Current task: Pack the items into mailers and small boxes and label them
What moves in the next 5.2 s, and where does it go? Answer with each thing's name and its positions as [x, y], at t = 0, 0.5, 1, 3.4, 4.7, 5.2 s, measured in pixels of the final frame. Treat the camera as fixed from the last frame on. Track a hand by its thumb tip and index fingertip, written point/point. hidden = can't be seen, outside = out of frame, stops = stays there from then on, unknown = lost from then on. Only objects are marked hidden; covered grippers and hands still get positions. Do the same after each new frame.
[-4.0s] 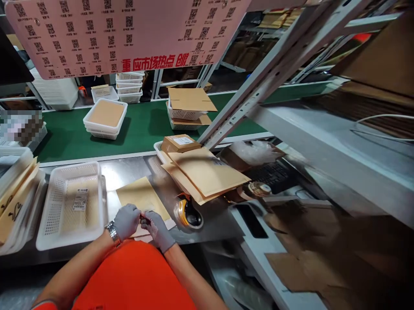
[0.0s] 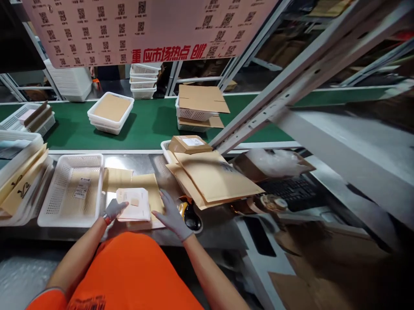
white printed paper slip: hidden [142, 211] [147, 210] [146, 213] hidden [162, 210]
flat tan packet with black lettering: [118, 180] [118, 180] [118, 180] [118, 180] [141, 219] [148, 220]
right hand: [153, 210]/[157, 192] [145, 225]/[151, 195] [146, 224]/[158, 201] [151, 221]/[150, 207] [149, 216]/[165, 199] [166, 214]/[161, 210]

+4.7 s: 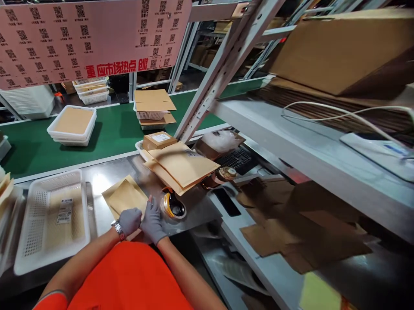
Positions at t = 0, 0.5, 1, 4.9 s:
left hand: [138, 216]/[139, 219] [138, 208]/[141, 210] [132, 216]/[134, 218] [122, 234]/[136, 213]
right hand: [139, 219]/[150, 198] [152, 212]/[148, 210] unknown

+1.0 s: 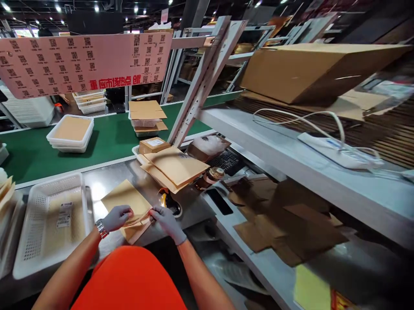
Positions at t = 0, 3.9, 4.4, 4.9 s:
yellow padded mailer: [126, 203] [125, 208] [122, 210] [130, 212]
left hand: [131, 213]/[134, 216] [122, 236]/[134, 214] [125, 240]/[137, 218] [127, 242]/[141, 219]

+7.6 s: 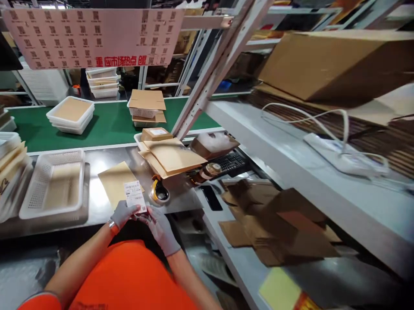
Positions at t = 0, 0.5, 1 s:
white shipping label: [135, 196] [157, 205] [165, 209]
right hand: [149, 206]/[143, 208] [174, 220]/[167, 221] [184, 225]/[175, 226]

